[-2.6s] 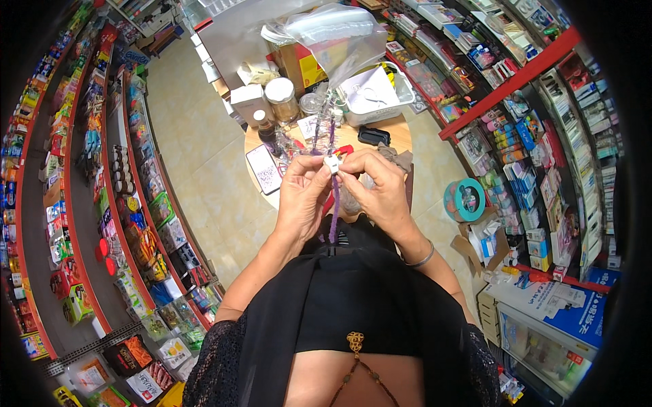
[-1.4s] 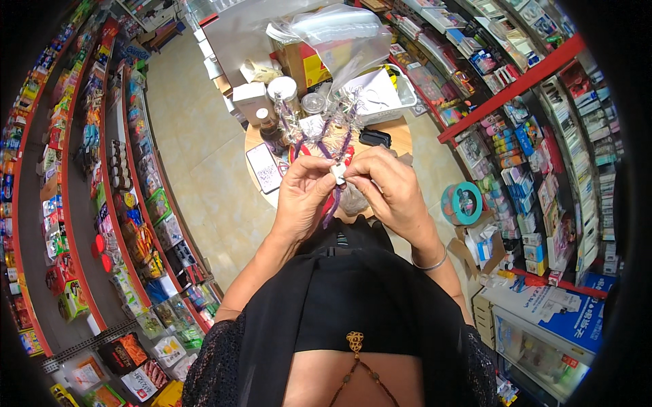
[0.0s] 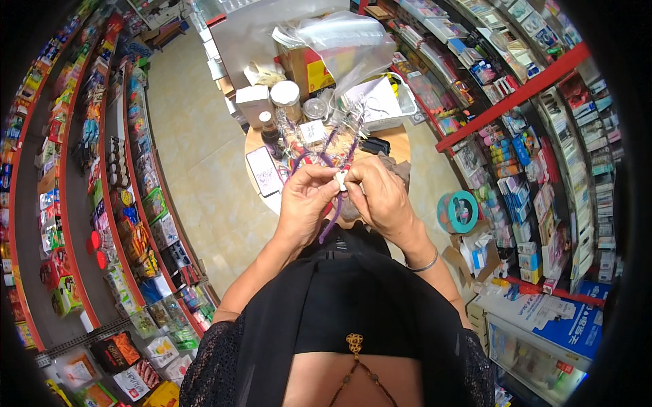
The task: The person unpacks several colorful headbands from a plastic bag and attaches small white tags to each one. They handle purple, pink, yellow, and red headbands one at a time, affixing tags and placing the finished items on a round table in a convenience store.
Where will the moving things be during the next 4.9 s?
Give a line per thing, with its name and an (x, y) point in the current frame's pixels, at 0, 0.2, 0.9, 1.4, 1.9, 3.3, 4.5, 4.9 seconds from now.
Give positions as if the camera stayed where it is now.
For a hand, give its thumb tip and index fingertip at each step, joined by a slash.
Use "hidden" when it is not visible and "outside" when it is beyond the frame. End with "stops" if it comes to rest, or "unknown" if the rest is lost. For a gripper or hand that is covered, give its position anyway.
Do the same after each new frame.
purple headband with silver decorations: (321, 175) (316, 173) (312, 168) (315, 168) (321, 170) (336, 167) (407, 102) (390, 106)
left hand: (336, 184)/(332, 173) (336, 184)/(333, 173) (342, 185)/(341, 173) (343, 184)/(342, 172) (341, 179)/(340, 168) (346, 148)/(340, 143) (289, 209)/(289, 203) (282, 218)/(282, 213)
right hand: (353, 182)/(355, 176) (353, 183)/(354, 177) (360, 184)/(361, 179) (360, 185)/(361, 180) (361, 184)/(362, 178) (352, 205)/(348, 211) (391, 129)/(392, 128) (380, 135)/(381, 133)

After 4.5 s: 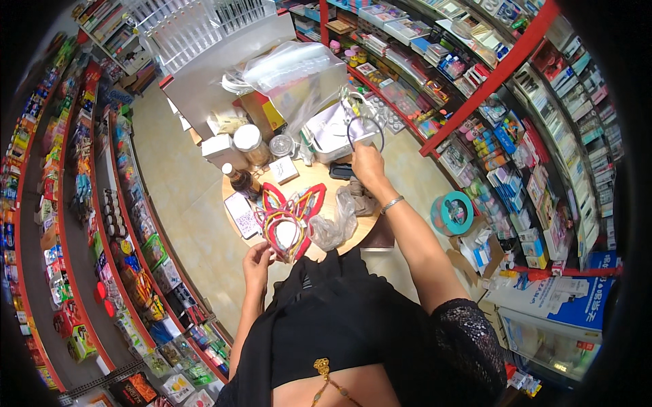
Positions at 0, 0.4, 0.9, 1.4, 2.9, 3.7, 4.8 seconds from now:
purple headband with silver decorations: (363, 125) (350, 130) (347, 137) stops
pink cat-ear headband: (286, 226) (286, 226) (286, 226) (286, 226) (302, 230) (296, 234) (309, 218)
left hand: (268, 250)/(267, 244) (264, 258)/(264, 253) (270, 244)/(266, 240) (270, 230)/(259, 229) (298, 243)/(293, 220) (301, 248)/(296, 226) (283, 238)/(282, 213)
right hand: (356, 154)/(357, 151) (348, 160)/(349, 158) (349, 214)/(349, 209) (331, 252)/(333, 252) (312, 229)/(308, 221) (308, 245)/(309, 238) (333, 223)/(333, 218)

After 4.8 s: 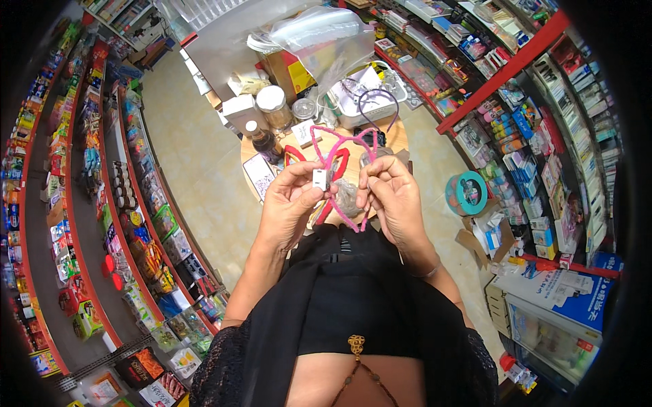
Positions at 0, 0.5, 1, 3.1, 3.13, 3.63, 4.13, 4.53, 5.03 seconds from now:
pink cat-ear headband: (346, 171) (345, 180) (350, 189) (341, 161) (341, 161) (338, 167) stops
left hand: (319, 190)/(318, 165) (307, 189)/(311, 164) (311, 190)/(318, 168) (297, 192)/(301, 165) (296, 192)/(300, 165) unknown
right hand: (371, 177)/(371, 171) (353, 182)/(342, 184) (336, 194)/(331, 181) (334, 209)/(316, 190) (334, 210)/(315, 190) (331, 214)/(310, 195) stops

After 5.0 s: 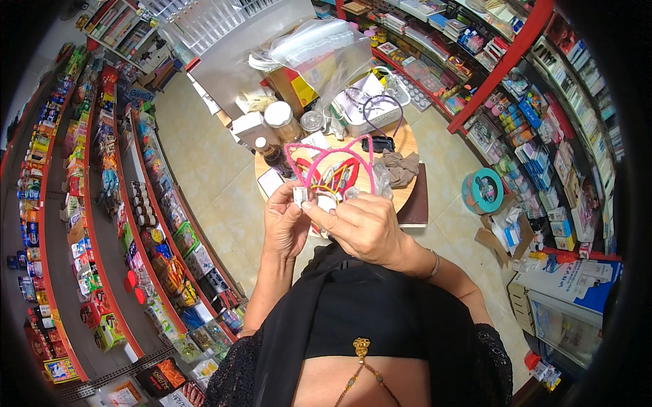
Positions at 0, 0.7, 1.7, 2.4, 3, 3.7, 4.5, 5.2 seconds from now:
pink cat-ear headband: (339, 174) (337, 173) (333, 167) (334, 169) (333, 169) (326, 170) (338, 160) (286, 99)
left hand: (296, 208)/(299, 184) (299, 205)/(300, 180) (295, 201)/(295, 177) (296, 203)/(295, 176) (298, 203)/(297, 177) (289, 192)/(289, 169) (295, 180)/(295, 159) (244, 145)/(227, 118)
right hand: (337, 223)/(313, 204) (336, 220)/(312, 202) (336, 216)/(310, 196) (336, 217)/(311, 198) (338, 217)/(311, 199) (351, 203)/(331, 182) (361, 181)/(349, 189) (327, 117)/(319, 121)

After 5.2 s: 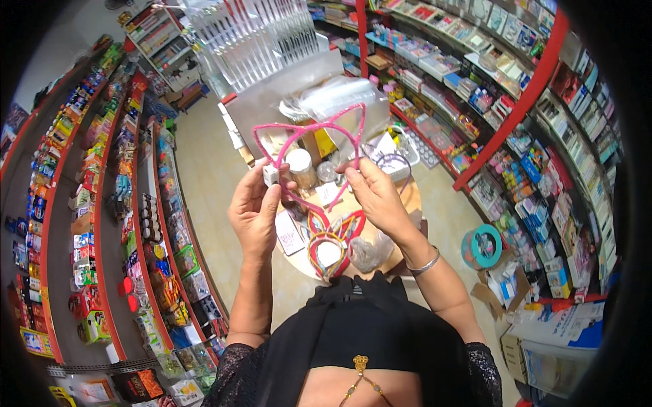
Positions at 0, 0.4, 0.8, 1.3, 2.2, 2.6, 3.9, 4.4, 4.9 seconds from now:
pink cat-ear headband: (316, 153) (217, 120) (164, 133) (157, 139) (186, 134) (194, 135) (312, 209) (316, 207) (313, 213)
left hand: (276, 186)/(265, 160) (183, 174)/(164, 150) (143, 190)/(124, 171) (140, 195)/(121, 179) (158, 185)/(144, 167) (167, 184)/(151, 165) (326, 222)/(310, 194) (327, 223)/(316, 197) (331, 225)/(318, 203)
right hand: (347, 172)/(340, 175) (274, 128)/(267, 131) (273, 159)/(267, 164) (296, 231)/(291, 231) (324, 256)/(320, 257) (328, 260)/(325, 262) (338, 215)/(341, 209) (337, 216)/(338, 210) (338, 223)/(339, 213)

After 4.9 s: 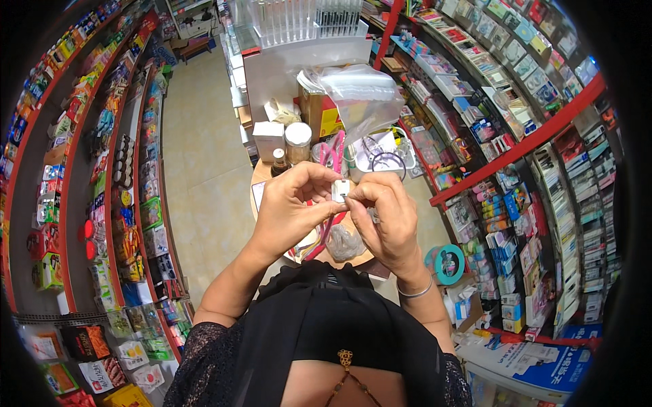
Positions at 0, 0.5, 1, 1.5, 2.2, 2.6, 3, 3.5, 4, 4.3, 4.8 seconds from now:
pink cat-ear headband: (330, 186) (330, 193) (335, 194) (334, 193) (334, 190) (339, 194) (336, 200) (334, 196) (344, 194) (386, 169) (383, 160)
left hand: (343, 204)/(337, 177) (341, 210)/(334, 185) (342, 212)/(340, 188) (341, 211)/(339, 189) (338, 210)/(338, 187) (336, 209)/(335, 185) (323, 200)/(320, 184) (307, 194)/(307, 181) (304, 206)/(306, 198) (288, 230)/(290, 225) (267, 256)/(267, 254)
right hand: (353, 203)/(361, 193) (351, 208)/(356, 203) (357, 208)/(362, 201) (354, 206)/(359, 201) (352, 206)/(356, 202) (349, 208)/(352, 195) (360, 215)/(358, 206) (359, 210)/(364, 197) (362, 211)/(357, 207) (393, 183)/(391, 180) (393, 167)/(395, 166)

